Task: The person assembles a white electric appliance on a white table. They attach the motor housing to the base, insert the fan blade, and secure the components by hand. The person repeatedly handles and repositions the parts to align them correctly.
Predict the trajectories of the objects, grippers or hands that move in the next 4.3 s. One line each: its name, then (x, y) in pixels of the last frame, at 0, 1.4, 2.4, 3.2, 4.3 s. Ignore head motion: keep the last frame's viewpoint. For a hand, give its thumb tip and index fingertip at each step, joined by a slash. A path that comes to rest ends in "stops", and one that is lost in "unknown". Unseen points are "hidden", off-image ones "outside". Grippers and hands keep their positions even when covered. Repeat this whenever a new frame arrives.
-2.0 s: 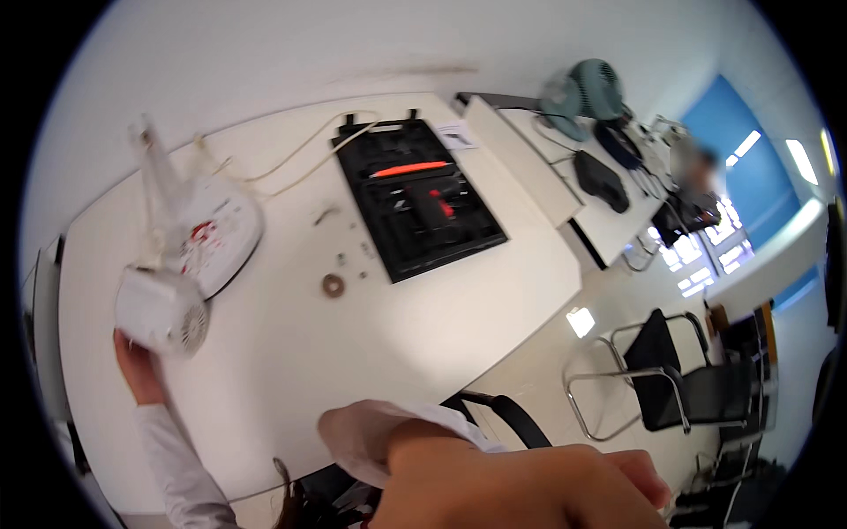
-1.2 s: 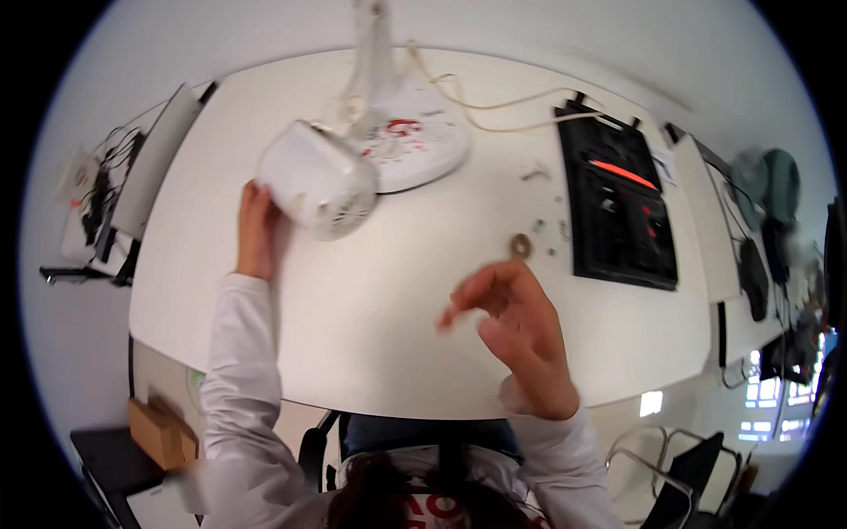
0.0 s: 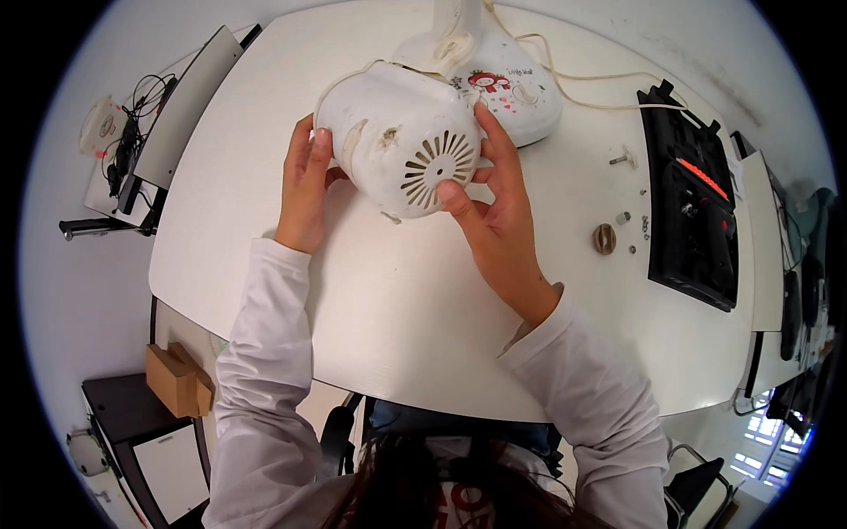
white fan motor housing: (400, 140) (400, 153) (375, 164) (361, 156) (371, 155)
left hand: (322, 125)/(336, 111) (317, 137)/(353, 126) (301, 177)/(329, 164) (288, 181)/(318, 168) (282, 195)/(316, 180)
right hand: (436, 191)/(476, 111) (393, 221)/(456, 104) (388, 237)/(459, 102) (381, 290)/(416, 135) (382, 280)/(419, 120)

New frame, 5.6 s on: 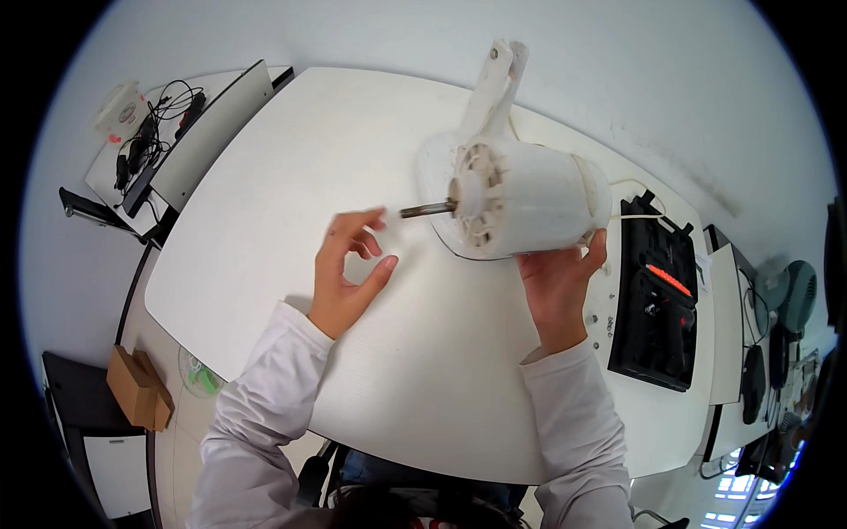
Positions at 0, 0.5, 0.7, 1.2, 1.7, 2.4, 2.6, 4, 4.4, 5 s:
white fan motor housing: (527, 198) (576, 221) (571, 225) (570, 229) (612, 248) (603, 253) (592, 251) (563, 229) stops
left hand: (391, 263)/(382, 212) (403, 278)/(419, 252) (404, 279)/(419, 250) (500, 279)/(518, 202) (600, 280)/(631, 214) (585, 266)/(600, 242) (583, 266)/(597, 244) (593, 272)/(570, 226) (599, 278)/(574, 227) (592, 259)/(580, 218)
right hand: (601, 224)/(553, 193) (581, 231)/(559, 210) stops

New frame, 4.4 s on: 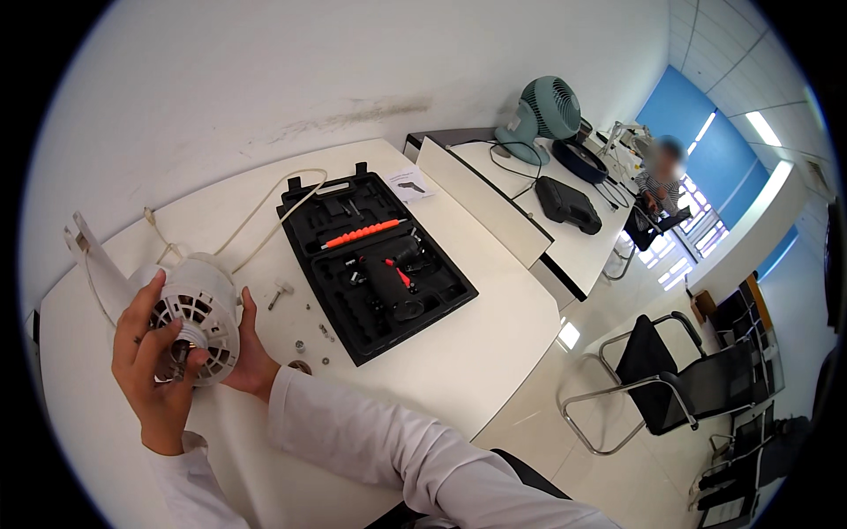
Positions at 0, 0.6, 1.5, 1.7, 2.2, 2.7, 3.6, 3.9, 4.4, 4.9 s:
left hand: (212, 351)/(170, 330) (204, 337)/(165, 320) (183, 373)/(184, 352) (187, 370)/(183, 353) (193, 378)/(182, 358) (182, 375)/(178, 359) (186, 381)/(183, 361) (196, 383)/(186, 364) (198, 387)/(183, 369) (200, 376)/(194, 362)

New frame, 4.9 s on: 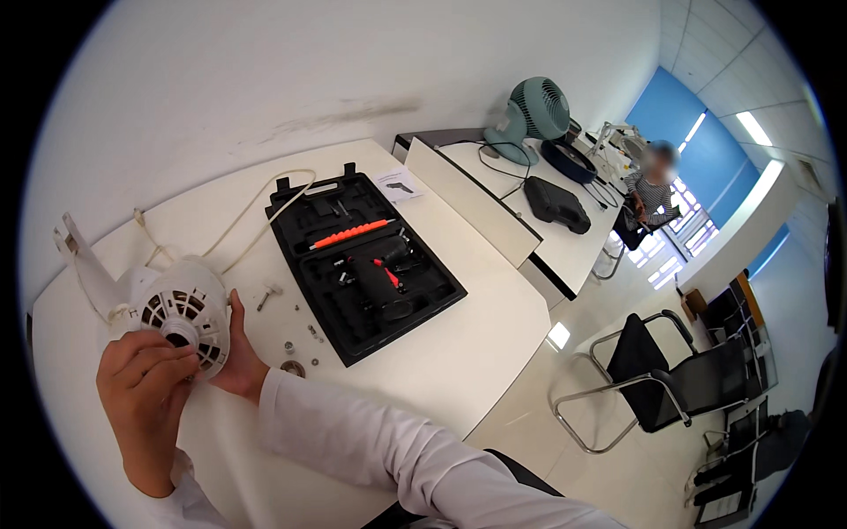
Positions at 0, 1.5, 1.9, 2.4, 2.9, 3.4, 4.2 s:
left hand: (190, 378)/(184, 363) (197, 386)/(184, 364) (179, 385)/(183, 365) (174, 385)/(169, 368) (176, 382)/(176, 364) (192, 384)/(185, 349) (183, 389)/(186, 363)

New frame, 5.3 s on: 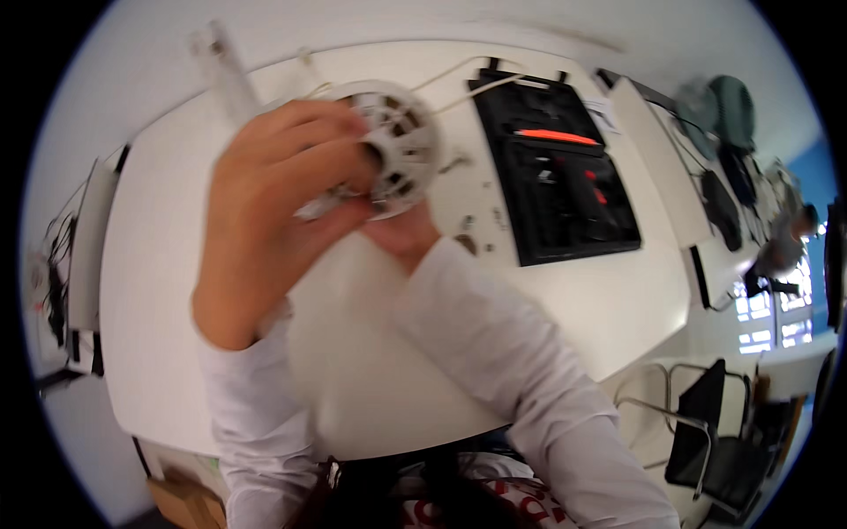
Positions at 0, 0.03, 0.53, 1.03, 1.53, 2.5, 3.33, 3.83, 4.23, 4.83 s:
white fan motor housing: (380, 145) (382, 148) (404, 153) (397, 141) (391, 145) (396, 139) (391, 136) (398, 135) (398, 140) (396, 119)
left hand: (346, 209)/(350, 182) (351, 207)/(351, 182) (385, 205)/(404, 131) (373, 196)/(391, 181) (361, 219)/(390, 170) (374, 179)/(380, 156) (385, 169)/(398, 148) (364, 195)/(400, 167) (385, 203)/(417, 153) (403, 206)/(405, 198)
right hand: (431, 135)/(344, 120) (431, 134)/(345, 120) (427, 137)/(362, 126) (402, 138)/(358, 127) (404, 132)/(351, 126) (394, 136)/(352, 129) (419, 133)/(355, 128) (405, 133)/(352, 124) (411, 148)/(357, 134) (402, 144)/(358, 142)

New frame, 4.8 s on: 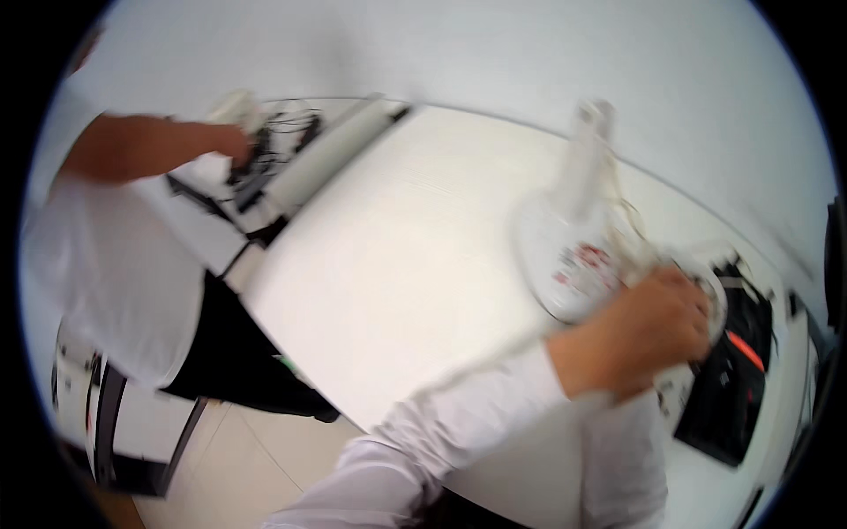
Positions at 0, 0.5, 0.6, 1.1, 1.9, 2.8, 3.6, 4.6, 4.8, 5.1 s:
white fan motor housing: (688, 291) (683, 285) (680, 280) (662, 288) (627, 275) (601, 269) (581, 284) (587, 304) (546, 294) (567, 304)
left hand: (673, 360)/(679, 356) (680, 337)/(678, 337) (676, 332)/(677, 327) (643, 309)/(645, 293) (602, 281)/(587, 275) (534, 265)/(529, 255) (482, 269)/(482, 260) (488, 296)/(499, 277) (457, 277)/(467, 255) (455, 270)/(457, 254)
right hand: (668, 300)/(644, 277) (663, 305)/(639, 284) (666, 306)/(642, 286) (682, 312)/(652, 278) (670, 306)/(626, 271) (646, 314)/(620, 278) (602, 342)/(628, 268) (597, 365)/(629, 265) (576, 357)/(607, 252) (581, 370)/(609, 265)

